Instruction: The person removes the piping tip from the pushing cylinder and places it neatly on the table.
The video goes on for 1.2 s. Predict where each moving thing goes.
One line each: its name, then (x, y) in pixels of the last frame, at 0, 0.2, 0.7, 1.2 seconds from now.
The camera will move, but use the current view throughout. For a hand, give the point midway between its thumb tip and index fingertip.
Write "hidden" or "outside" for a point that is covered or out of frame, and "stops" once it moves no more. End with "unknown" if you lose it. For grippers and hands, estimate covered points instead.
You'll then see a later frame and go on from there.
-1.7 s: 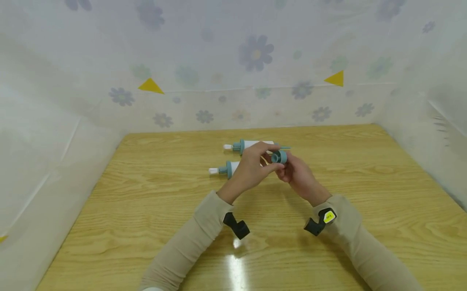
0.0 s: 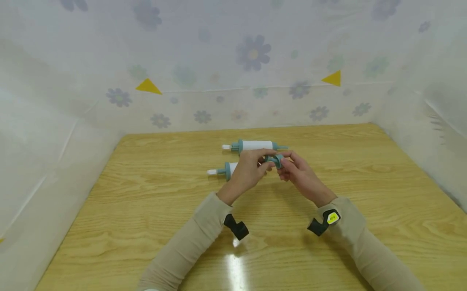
teal coupler ring: (279, 161) (280, 160) (286, 156) (293, 160)
teal piping tip: (271, 159) (270, 158) (272, 162) (277, 168)
left hand: (278, 158) (276, 158) (274, 163) (277, 168)
right hand: (282, 159) (282, 158) (289, 156) (295, 160)

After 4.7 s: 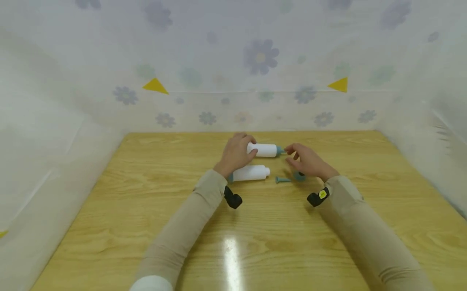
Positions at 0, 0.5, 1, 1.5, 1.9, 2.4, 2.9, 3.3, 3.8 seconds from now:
teal coupler ring: (279, 150) (278, 150) (277, 150) (277, 151) (277, 154) (282, 151) (292, 148) (298, 143) (300, 147)
teal piping tip: (285, 152) (284, 151) (283, 151) (282, 152) (283, 155) (290, 152) (303, 149) (311, 143) (312, 146)
left hand: (258, 146) (252, 144) (248, 149) (246, 149) (247, 149) (250, 147) (254, 147) (256, 148) (258, 157)
right hand: (288, 155) (281, 151) (278, 150) (275, 152) (276, 156) (281, 151) (290, 149) (298, 145) (302, 150)

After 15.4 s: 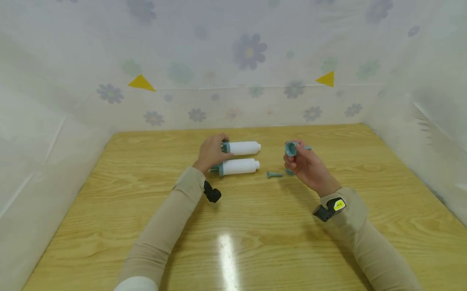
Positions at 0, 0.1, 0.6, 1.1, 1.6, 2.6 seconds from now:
white pushing cylinder with teal plunger: (239, 148) (239, 149) (239, 146) (233, 139) stops
teal coupler ring: (291, 149) (290, 149) (286, 149) (285, 150) (282, 153) (279, 153)
teal piping tip: (307, 148) (306, 149) (302, 148) (300, 148) (296, 151) (288, 152)
left hand: (234, 148) (234, 149) (239, 145) (265, 149) (287, 154) (283, 155)
right hand: (295, 145) (294, 146) (290, 148) (289, 146) (285, 150) (290, 149)

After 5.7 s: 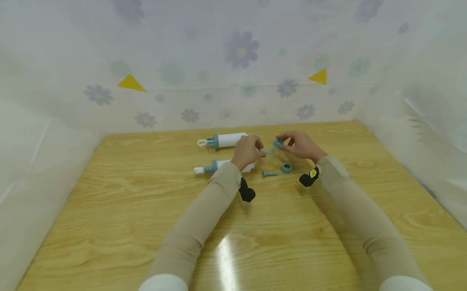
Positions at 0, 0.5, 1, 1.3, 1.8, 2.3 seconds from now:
teal coupler ring: (278, 143) (277, 149) (278, 153) stops
left hand: (267, 152) (269, 156) (269, 156) (269, 156) (269, 149) (253, 147)
right hand: (281, 143) (279, 147) (280, 153) (282, 153) (286, 152) (291, 148)

